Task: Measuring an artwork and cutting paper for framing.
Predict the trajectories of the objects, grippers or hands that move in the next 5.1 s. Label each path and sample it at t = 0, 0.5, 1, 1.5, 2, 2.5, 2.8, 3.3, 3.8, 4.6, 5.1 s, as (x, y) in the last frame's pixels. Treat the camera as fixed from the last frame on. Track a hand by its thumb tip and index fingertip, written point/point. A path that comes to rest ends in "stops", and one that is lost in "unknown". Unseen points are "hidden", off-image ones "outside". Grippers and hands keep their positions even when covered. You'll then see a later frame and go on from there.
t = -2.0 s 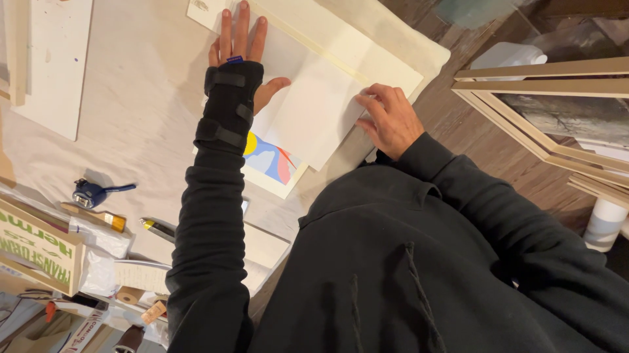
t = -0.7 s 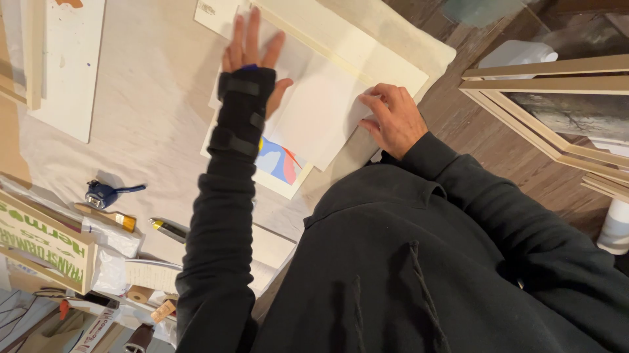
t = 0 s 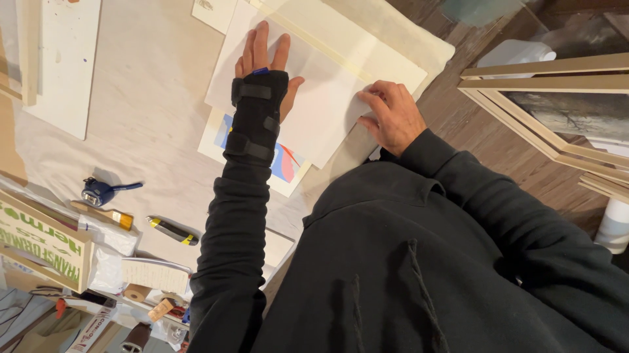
long metal ruler: hidden hidden hidden hidden hidden hidden hidden hidden (205, 255) (242, 226) (247, 239)
left hand: (300, 81)/(284, 38) (300, 78)/(285, 36) (300, 75)/(278, 32) (297, 82)/(259, 26) (296, 85)/(258, 29) (295, 85)/(257, 29) (296, 84)/(257, 28) (303, 76)/(259, 29) (274, 88)/(223, 56) (253, 225)/(245, 209) (262, 234)/(255, 222)
right hand: (363, 124)/(360, 95) (363, 123)/(361, 96) (363, 123)/(361, 95) (364, 122)/(362, 94) (363, 123)/(362, 94) (363, 122)/(361, 94) (363, 122)/(361, 94) (364, 125)/(363, 98) (386, 156)/(393, 152) (358, 186)/(362, 181) (342, 194)/(345, 190)

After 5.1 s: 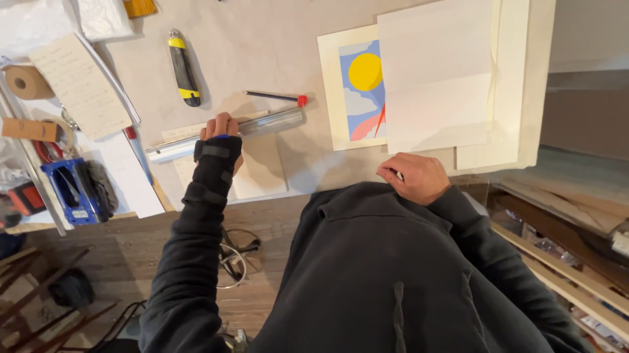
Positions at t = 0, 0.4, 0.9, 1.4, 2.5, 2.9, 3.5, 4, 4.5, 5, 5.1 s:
long metal ruler: (226, 135) (253, 137) (469, 29) (530, 42) (551, 62) (562, 64) (576, 64) (557, 58) (557, 66) (547, 64) (546, 65)
yellow and black utility knife: (184, 69) (184, 69) (184, 69) (184, 69) (360, 148) (343, 151) stops
left hand: (230, 141)/(236, 124) (250, 139)/(267, 123) (456, 103)/(472, 97) outside (354, 152)/(362, 120) (470, 58)/(502, 10) (502, 42)/outside (479, 48)/outside (477, 45)/outside stops
right hand: (381, 173)/(384, 171) (368, 152)/(371, 121) (460, 151)/(463, 139) (501, 156)/(506, 148) (510, 140)/(515, 133) (511, 140)/(513, 134) (503, 138)/(505, 131) (502, 137)/(503, 131) (503, 143)/(508, 140) (500, 143)/(506, 142) (497, 145)/(504, 146)

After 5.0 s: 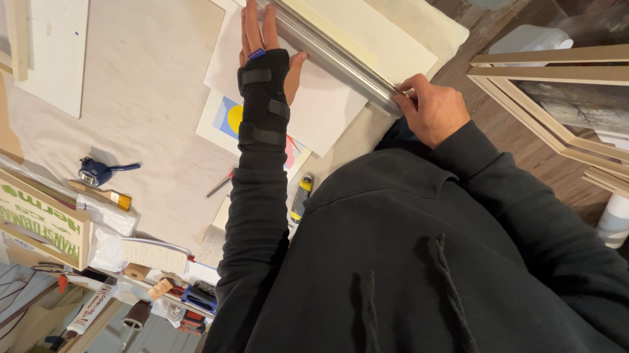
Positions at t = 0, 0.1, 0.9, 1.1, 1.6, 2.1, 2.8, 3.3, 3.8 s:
white creased paper sheet: (300, 80) (300, 80) (286, 82) (282, 80) (283, 82) stops
colorful sun artwork print: (230, 118) (230, 118) (259, 135) stops
left hand: (304, 54)/(270, 8) (305, 54)/(270, 7) (215, 81)/(205, 74) (213, 81)/(204, 74) stops
right hand: (397, 98)/(407, 88) (400, 99)/(413, 89) (379, 137)/(377, 141) (361, 134)/(353, 134) (356, 131)/(350, 128) (348, 128)/(345, 135) stops

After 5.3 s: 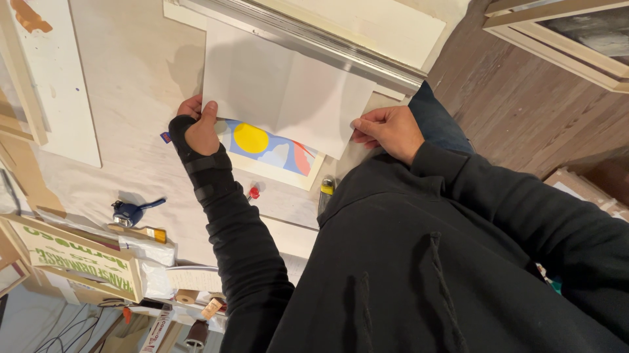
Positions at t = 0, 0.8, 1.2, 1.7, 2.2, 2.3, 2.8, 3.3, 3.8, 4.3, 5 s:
white creased paper sheet: (286, 90) (287, 91) (221, 97) stops
colorful sun artwork print: (269, 149) (269, 150) (222, 153) stops
yellow and black utility knife: (325, 197) (325, 197) (325, 197) (322, 182) (326, 168) (322, 163) (322, 106) (386, 4) outside outside (189, 37)
left hand: (212, 103)/(205, 97) (213, 103)/(207, 97) (195, 121)/(195, 119) (336, 187)/(334, 169) (319, 162)/(287, 130) (318, 150)/(283, 119) (327, 100)/(290, 74) (263, 45)/(235, 32) (279, 42)/(237, 33) (293, 49)/(215, 26) (308, 44)/(231, 5)
right hand: (357, 122)/(356, 129) (358, 123)/(356, 129) (361, 143)/(365, 150) (366, 164)/(372, 160) (361, 181)/(343, 164) (358, 170)/(338, 151) (362, 99)/(356, 100) outside/(412, 17) outside outside (247, 23)/(204, 1)

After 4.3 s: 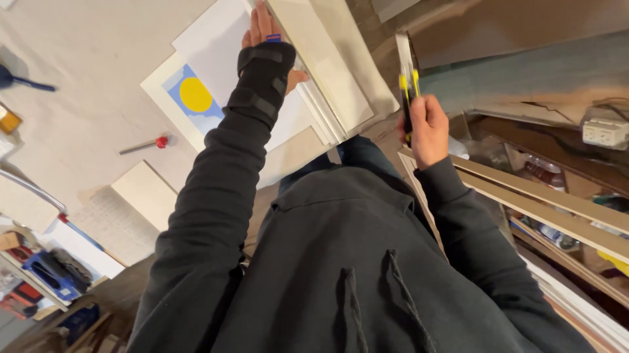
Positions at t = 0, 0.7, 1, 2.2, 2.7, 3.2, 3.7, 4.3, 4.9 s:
yellow and black utility knife: (410, 98) (293, 19) (292, 17) (305, 47) (333, 103) (355, 138) (358, 142) (356, 103) (384, 93)
left hand: (309, 78)/(268, 8) (322, 86)/(296, 11) (324, 91)/(288, 10) (321, 93)/(287, 14) (320, 87)/(281, 15) (323, 86)/(278, 16) (323, 86)/(279, 14) (326, 85)/(281, 14) (298, 108)/(260, 59)
right hand: (413, 102)/(406, 107) (308, 42)/(298, 1) (306, 39)/(294, 1) (319, 70)/(305, 35) (344, 126)/(333, 95) (362, 159)/(355, 130) (366, 164)/(360, 135) (359, 122)/(356, 93) (369, 102)/(389, 98)

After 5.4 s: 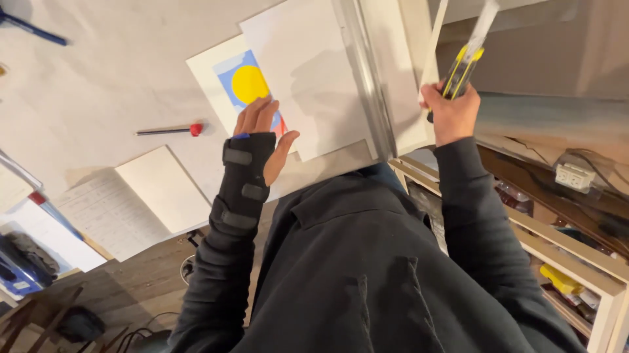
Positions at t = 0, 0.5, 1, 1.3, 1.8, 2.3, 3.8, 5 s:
long metal ruler: (368, 71) (368, 71) (368, 71) (368, 71) (344, 71) (353, 89) (146, 205) (146, 205)
yellow and black utility knife: (460, 74) outside (130, 59) (130, 59) (130, 59) (130, 59) (130, 59) hidden
thin cream paper strip: (432, 47) (327, 1) outside outside hidden hidden hidden hidden
left hand: (295, 134)/(273, 103) (267, 152)/(253, 131) (224, 141)/(212, 132) (234, 138)/(223, 131) (269, 159)/(257, 150) (311, 199)/(299, 191) (240, 182)/(220, 163) unknown
right hand: (422, 85)/(434, 87) outside/(221, 7) (149, 58)/(151, 42) (311, 111)/(324, 108) (362, 155)/(387, 144) (371, 159)/(392, 153) (371, 98)/(387, 86) (457, 94)/(457, 88)

